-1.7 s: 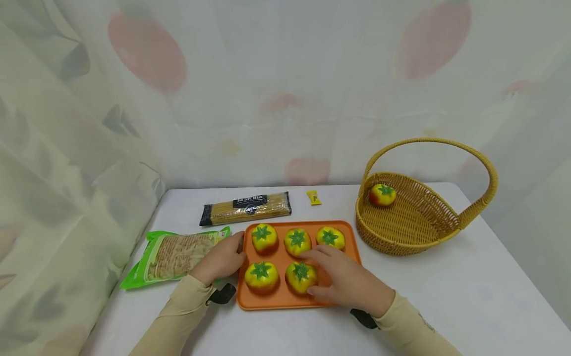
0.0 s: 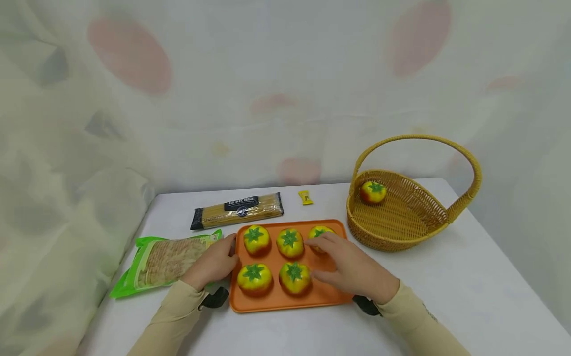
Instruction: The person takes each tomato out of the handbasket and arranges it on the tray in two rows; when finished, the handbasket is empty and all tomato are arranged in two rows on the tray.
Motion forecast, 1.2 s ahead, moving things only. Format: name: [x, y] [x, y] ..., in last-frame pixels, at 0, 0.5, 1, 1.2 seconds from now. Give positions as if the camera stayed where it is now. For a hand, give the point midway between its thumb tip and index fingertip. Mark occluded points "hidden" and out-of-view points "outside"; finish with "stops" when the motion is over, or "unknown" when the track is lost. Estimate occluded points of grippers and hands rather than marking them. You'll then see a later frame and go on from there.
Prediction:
right hand: [302, 260] [346, 216] [372, 191] [374, 190]

